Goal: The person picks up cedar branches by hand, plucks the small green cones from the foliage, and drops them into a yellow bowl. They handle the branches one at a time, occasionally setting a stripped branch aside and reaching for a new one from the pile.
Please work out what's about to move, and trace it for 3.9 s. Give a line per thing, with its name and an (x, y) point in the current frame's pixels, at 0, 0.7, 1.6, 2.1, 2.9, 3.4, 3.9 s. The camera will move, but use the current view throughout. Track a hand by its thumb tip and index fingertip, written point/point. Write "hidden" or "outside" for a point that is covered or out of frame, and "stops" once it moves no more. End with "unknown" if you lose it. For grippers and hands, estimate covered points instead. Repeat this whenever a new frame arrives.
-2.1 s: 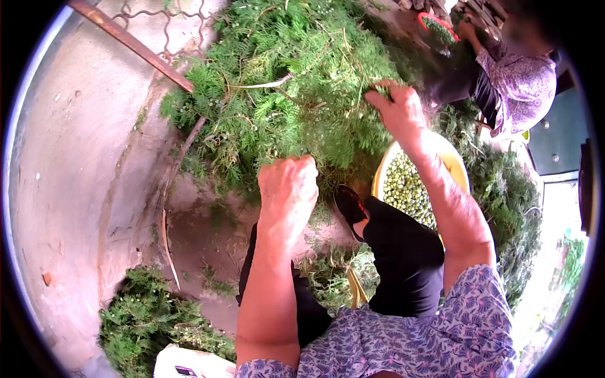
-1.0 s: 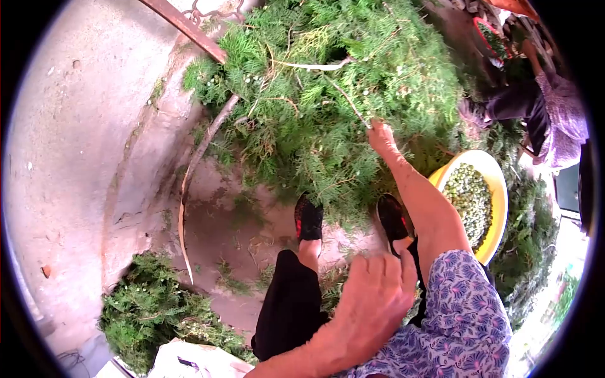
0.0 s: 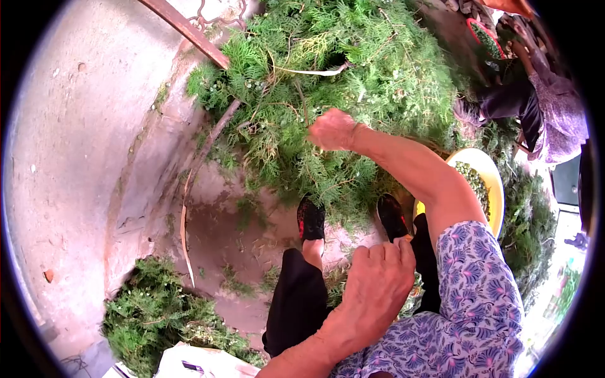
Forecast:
long cedar branch with thin curved stem: (300, 93) (311, 93) (333, 87) (336, 89) (316, 86) (352, 98) (352, 98)
forked cedar sprig with pale stem: hidden hidden hidden hidden (316, 155) (396, 177) (458, 230)
left hand: (393, 268)/(398, 242) (390, 263)/(401, 234) (400, 248)/(412, 217) (399, 240)/(406, 213) (411, 228)/(410, 200) (376, 184)/(373, 172) (383, 164)/(413, 178)
right hand: (314, 136)/(332, 133) (326, 127)/(309, 108) (354, 129)/(354, 122) (355, 123)/(367, 121) (322, 148)/(332, 137) (393, 212)/(398, 198) (449, 334)/(417, 333)

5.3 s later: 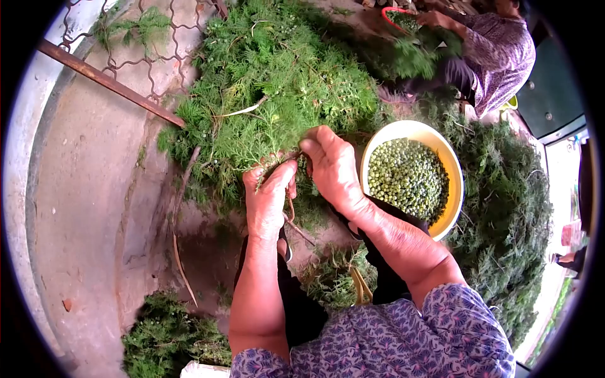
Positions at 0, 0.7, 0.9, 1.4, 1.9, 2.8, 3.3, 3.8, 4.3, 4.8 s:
forked cedar sprig with pale stem: (274, 156) (305, 172) (315, 171) (321, 201) (337, 309) (357, 315) (342, 294) (330, 288) (347, 321) (516, 225)
left hand: (291, 163)/(294, 165) (310, 183)/(311, 186) (315, 182)/(314, 186) (325, 213)/(324, 213) (327, 328)/(329, 311) (366, 321)/(363, 317) (335, 319)/(330, 303) (350, 301)/(340, 283) (296, 277)/(289, 267) (252, 252)/(247, 236)
right hand: (304, 138)/(306, 140) (333, 119)/(327, 126) (337, 130)/(323, 141) (352, 139)/(350, 133) (456, 228)/(454, 217) (391, 299)/(389, 294) (450, 193)/(457, 181) (368, 322)/(370, 301) (390, 348)/(388, 324) (526, 263)/(521, 264)

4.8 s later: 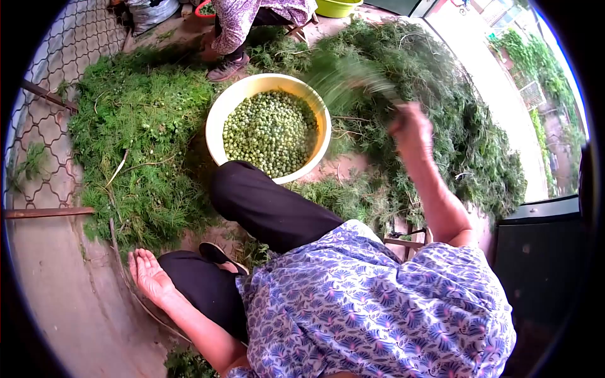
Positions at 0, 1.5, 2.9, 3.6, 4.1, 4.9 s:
small cedar sprig: hidden (172, 211) (154, 212) (126, 206) (158, 198) hidden
left hand: (136, 257)/(131, 248) (94, 248)/(93, 240) (122, 217)/(124, 219) (102, 216)/(102, 215) (97, 216)/(96, 213) (95, 231)/(94, 226)
right hand: (408, 104)/(402, 108) (177, 205)/(181, 199) (112, 218)/(107, 211) (180, 119)/(173, 110) (182, 174)/(174, 177) (196, 201)/(192, 191)

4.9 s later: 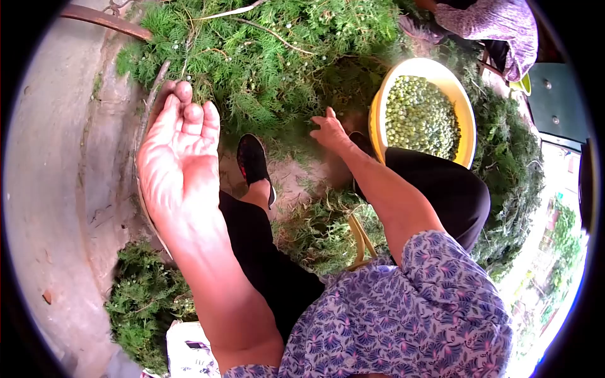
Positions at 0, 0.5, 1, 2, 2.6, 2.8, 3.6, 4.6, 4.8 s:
feathery cedar sprig: (307, 113) (306, 85) (307, 127) (301, 113) (392, 110) (522, 135) hidden hidden hidden
bushy branching cedar branch with cones: hidden hidden hidden hidden hidden hidden (246, 96) (272, 100) (274, 97)
left hand: (166, 99)/(173, 86) (181, 87)/(185, 78) (277, 87)/(288, 85) (230, 59)/(261, 49) (294, 56)/(300, 40) (182, 81)/(208, 64) (108, 152)/(119, 135) (114, 136)/(124, 124) (111, 128)/(123, 116)
right hand: (311, 131)/(312, 114) (306, 110)/(308, 93) (339, 187)/(328, 172) (465, 93)/(459, 69) (430, 111)/(413, 96) (510, 154)/(508, 149) (250, 119)/(251, 102) (306, 104)/(305, 114) (325, 102)/(324, 108)

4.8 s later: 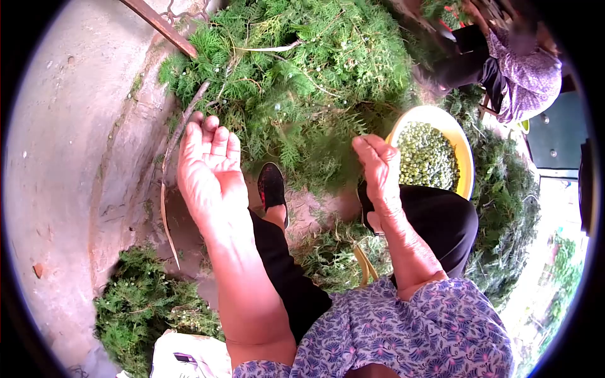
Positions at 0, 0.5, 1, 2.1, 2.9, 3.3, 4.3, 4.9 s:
bushy branching cedar branch with cones: (317, 132) (397, 135) (397, 114) (406, 100) (363, 83) (374, 59) (334, 65) (345, 81)
left hand: (189, 124)/(199, 117) (351, 136)/(342, 84) (396, 120)/(393, 106) (399, 115)/(400, 107) (307, 73)/(314, 72) (354, 96)/(355, 103) (338, 99)/(313, 71) (336, 94)/(335, 92)
right hand: (356, 141)/(353, 146) (409, 127)/(407, 109) (413, 87)/(423, 40) (415, 66)/(404, 76) (397, 78)/(391, 83) (408, 69)/(406, 72) (368, 96)/(366, 83) (357, 110)/(350, 109)

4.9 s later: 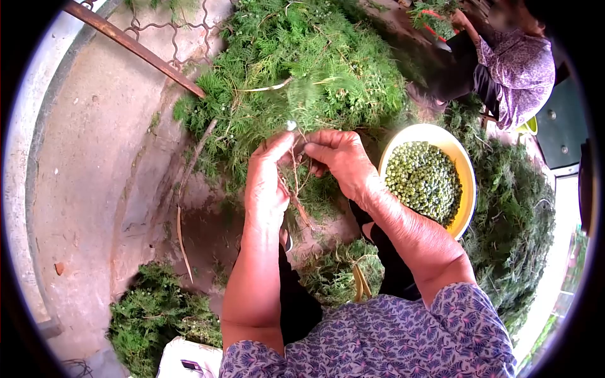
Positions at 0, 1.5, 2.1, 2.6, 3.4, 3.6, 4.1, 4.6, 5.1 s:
bushy branching cedar branch with cones: (295, 123) (294, 109) (228, 126) (236, 125) (271, 114) (263, 127) (276, 144) (301, 146) (293, 153)
left hand: (286, 135)/(288, 133) (268, 131)/(272, 133) (232, 151)/(245, 153) (246, 156)/(251, 150) (288, 155)/(275, 144) (284, 143)/(277, 141) (295, 153)/(298, 151) (329, 164)/(324, 157) (319, 156)/(315, 157)
right hand: (308, 145)/(302, 145) (342, 107)/(336, 116) (308, 136)/(301, 159) (309, 152)/(304, 168) (316, 151)/(316, 146) (322, 169)/(313, 159) (340, 117)/(336, 112) (321, 137)/(323, 125) (327, 143)/(317, 135)

